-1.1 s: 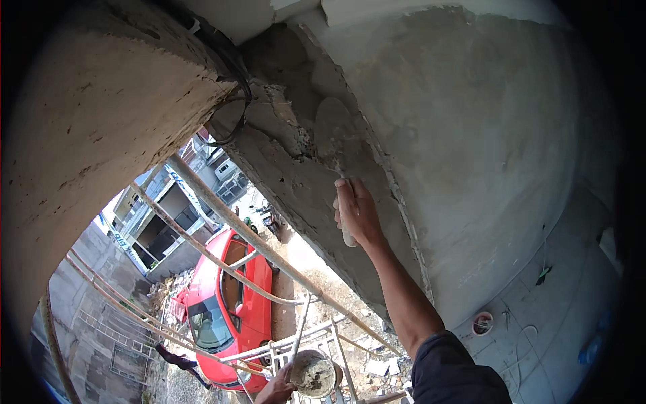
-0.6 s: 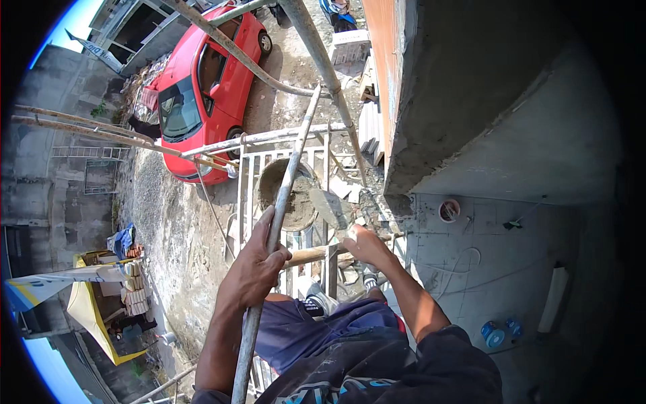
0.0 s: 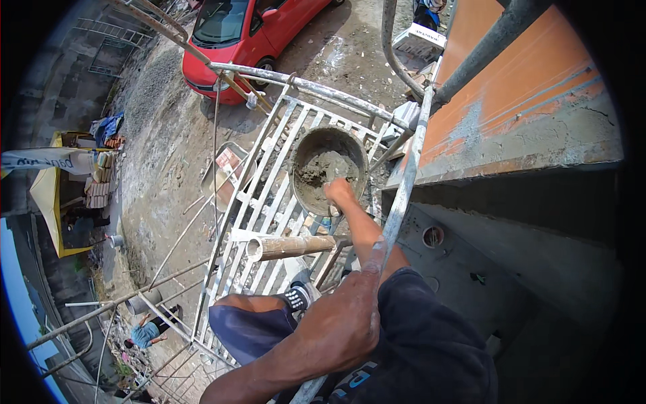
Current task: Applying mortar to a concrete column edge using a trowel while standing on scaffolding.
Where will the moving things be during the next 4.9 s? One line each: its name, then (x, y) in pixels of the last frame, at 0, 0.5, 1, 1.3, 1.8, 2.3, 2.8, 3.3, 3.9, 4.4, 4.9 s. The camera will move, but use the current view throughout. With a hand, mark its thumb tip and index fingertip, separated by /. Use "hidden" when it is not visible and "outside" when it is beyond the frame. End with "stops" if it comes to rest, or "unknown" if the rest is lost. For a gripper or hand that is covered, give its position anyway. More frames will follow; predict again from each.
metal trowel with pale handle: (331, 180) (324, 184) (323, 176) (337, 186) (336, 190) (351, 199) (448, 237) (587, 335) hidden hidden hidden
left hand: (375, 306)/(374, 249) (376, 307)/(377, 251) (379, 307)/(377, 246) (380, 306)/(379, 248) (380, 305)/(382, 254) (379, 295)/(380, 237) (365, 276)/(363, 209) (354, 254)/(358, 201) (321, 190)/(342, 169) (331, 212)/(339, 172) (333, 213)/(338, 164)
right hand: (328, 187)/(336, 188) (322, 194)/(332, 196) (331, 193)/(337, 190) (335, 189)/(344, 194) (339, 203)/(344, 205) (351, 217)/(354, 221) (437, 270)/(429, 256) (572, 342)/(584, 314) unknown

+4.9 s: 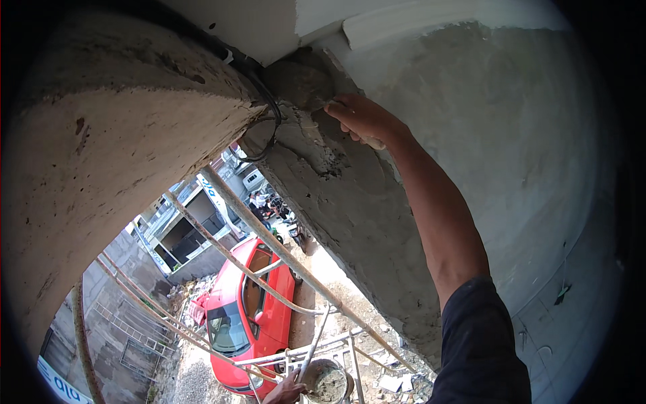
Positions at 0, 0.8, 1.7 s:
metal trowel with pale handle: (315, 96) (339, 146) (335, 387)
right hand: (328, 111)/(334, 115) (339, 161)/(338, 170) (333, 399)/(338, 397)

